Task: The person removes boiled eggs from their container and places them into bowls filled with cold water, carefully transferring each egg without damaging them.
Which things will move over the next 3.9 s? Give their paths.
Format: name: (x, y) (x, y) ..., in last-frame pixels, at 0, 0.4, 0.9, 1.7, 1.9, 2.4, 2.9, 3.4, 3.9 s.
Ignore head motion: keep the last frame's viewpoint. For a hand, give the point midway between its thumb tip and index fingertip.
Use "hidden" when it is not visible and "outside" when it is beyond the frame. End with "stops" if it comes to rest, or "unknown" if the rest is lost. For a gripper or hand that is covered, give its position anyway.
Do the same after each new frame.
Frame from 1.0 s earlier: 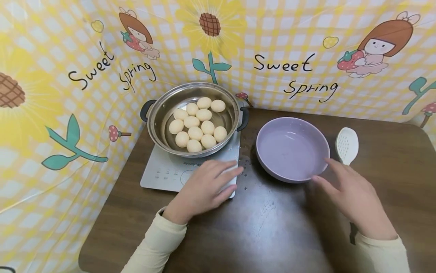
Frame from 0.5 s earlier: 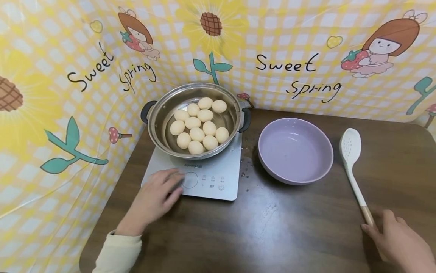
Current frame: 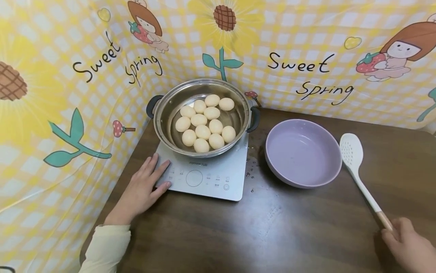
white slotted spoon with wooden handle: (363, 188) (357, 185) (352, 172) (340, 146) (327, 134) (263, 123) (214, 130) (205, 134) (199, 137)

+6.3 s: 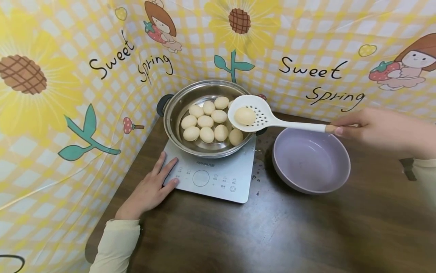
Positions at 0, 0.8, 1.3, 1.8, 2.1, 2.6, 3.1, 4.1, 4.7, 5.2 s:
white slotted spoon with wooden handle: (283, 124) (310, 131) (328, 144) (337, 161) (337, 161) (347, 142) (341, 130) (277, 104) (271, 115) (259, 124)
boiled egg: (245, 116) (275, 119) (293, 129) (307, 141) (306, 143) (307, 151) (313, 166) stops
boiled egg: (236, 136) (236, 136) (236, 136) (236, 136) (236, 136) (236, 136) (236, 136) (236, 136) (236, 136) (231, 145)
right hand: (320, 129) (350, 140) (372, 154) (379, 174) (376, 174) (386, 162) (380, 157) (317, 114) (311, 113) (298, 122)

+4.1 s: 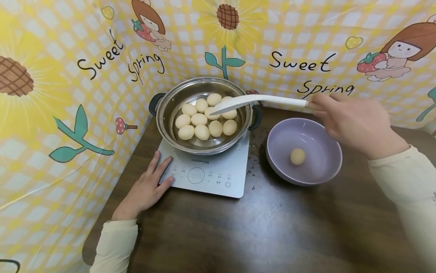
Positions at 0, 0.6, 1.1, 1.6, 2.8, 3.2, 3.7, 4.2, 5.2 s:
white slotted spoon with wooden handle: (267, 99) (262, 111) (251, 120) (244, 123) (247, 123) (257, 121) (284, 121) (310, 132) (331, 150)
boiled egg: (230, 127) (230, 127) (223, 141) (210, 143) (218, 107) (225, 103) (254, 103) (281, 110) (296, 141)
right hand: (306, 108) (300, 107) (288, 116) (279, 122) (281, 126) (293, 124) (321, 131) (349, 143) (364, 168)

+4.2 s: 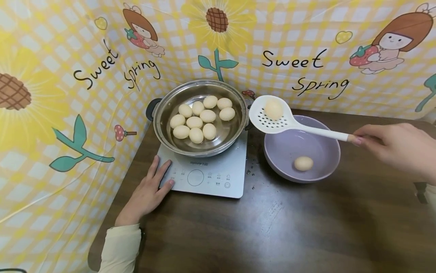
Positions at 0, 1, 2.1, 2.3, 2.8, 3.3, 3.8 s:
white slotted spoon with wooden handle: (305, 129) (327, 145) (307, 112) (293, 97) (250, 107) (244, 113) (241, 115)
boiled egg: (274, 109) (292, 139) (289, 170) stops
right hand: (343, 139) (361, 162) (344, 137) (327, 126) (286, 121) (278, 123) (274, 124)

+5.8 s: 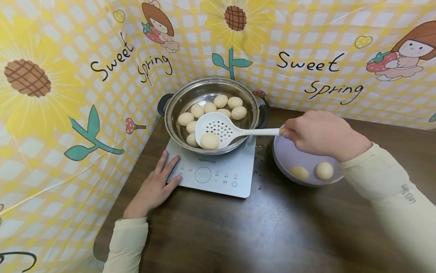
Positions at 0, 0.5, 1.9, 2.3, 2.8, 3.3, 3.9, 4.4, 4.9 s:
white slotted spoon with wooden handle: (245, 133) (250, 135) (296, 130) (314, 135) (331, 148) (332, 156) (344, 132) (298, 110) (267, 99)
boiled egg: (210, 141) (214, 135) (268, 114) (290, 118) (305, 130) (296, 142) (286, 159) stops
right hand: (276, 136) (287, 141) (333, 140) (352, 147) (368, 161) (365, 172) (388, 156) (336, 136) (300, 115)

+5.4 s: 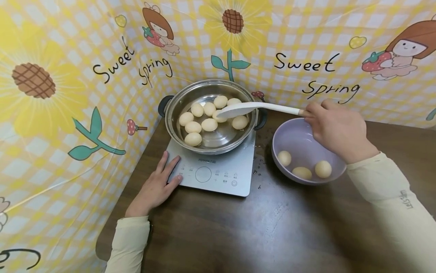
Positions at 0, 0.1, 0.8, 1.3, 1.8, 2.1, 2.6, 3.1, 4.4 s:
white slotted spoon with wooden handle: (262, 106) (263, 108) (246, 123) (238, 131) (240, 133) (247, 129) (265, 125) (279, 123) (322, 134)
boiled egg: (239, 122) (239, 125) (217, 142) (205, 138) (214, 133) (222, 127) (243, 119) (254, 117) (296, 125)
right hand: (296, 115) (296, 116) (279, 127) (266, 132) (268, 133) (275, 130) (295, 127) (309, 126) (359, 137)

